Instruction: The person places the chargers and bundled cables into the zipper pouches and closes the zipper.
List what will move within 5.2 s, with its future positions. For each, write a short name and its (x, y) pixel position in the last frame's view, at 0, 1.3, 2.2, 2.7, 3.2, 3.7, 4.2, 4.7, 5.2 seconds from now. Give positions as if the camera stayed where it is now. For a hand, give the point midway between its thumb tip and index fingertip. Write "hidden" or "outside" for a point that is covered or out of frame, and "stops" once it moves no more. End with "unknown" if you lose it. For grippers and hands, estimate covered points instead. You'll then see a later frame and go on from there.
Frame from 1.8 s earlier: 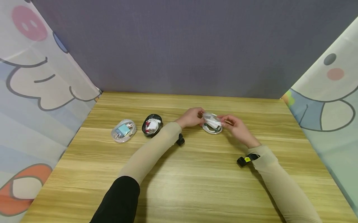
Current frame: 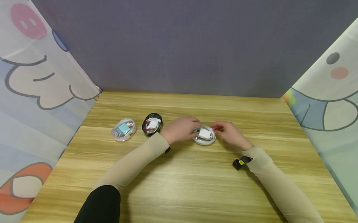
left hand: (201, 132) (199, 141) (199, 142) (199, 142) (199, 143) (197, 141) (202, 141) stops
right hand: (213, 131) (212, 130) (214, 132) (217, 136) (218, 141) (218, 135) (216, 130) (219, 135) (218, 140)

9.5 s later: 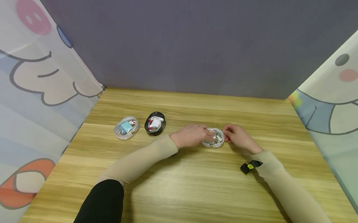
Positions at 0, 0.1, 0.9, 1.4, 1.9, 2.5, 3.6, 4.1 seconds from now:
left hand: (210, 142) (211, 142) (207, 144) (208, 143) (211, 149) (209, 149) (210, 143) (207, 139)
right hand: (225, 134) (224, 133) (227, 137) (226, 135) (222, 131) (226, 137) (226, 142) (226, 142)

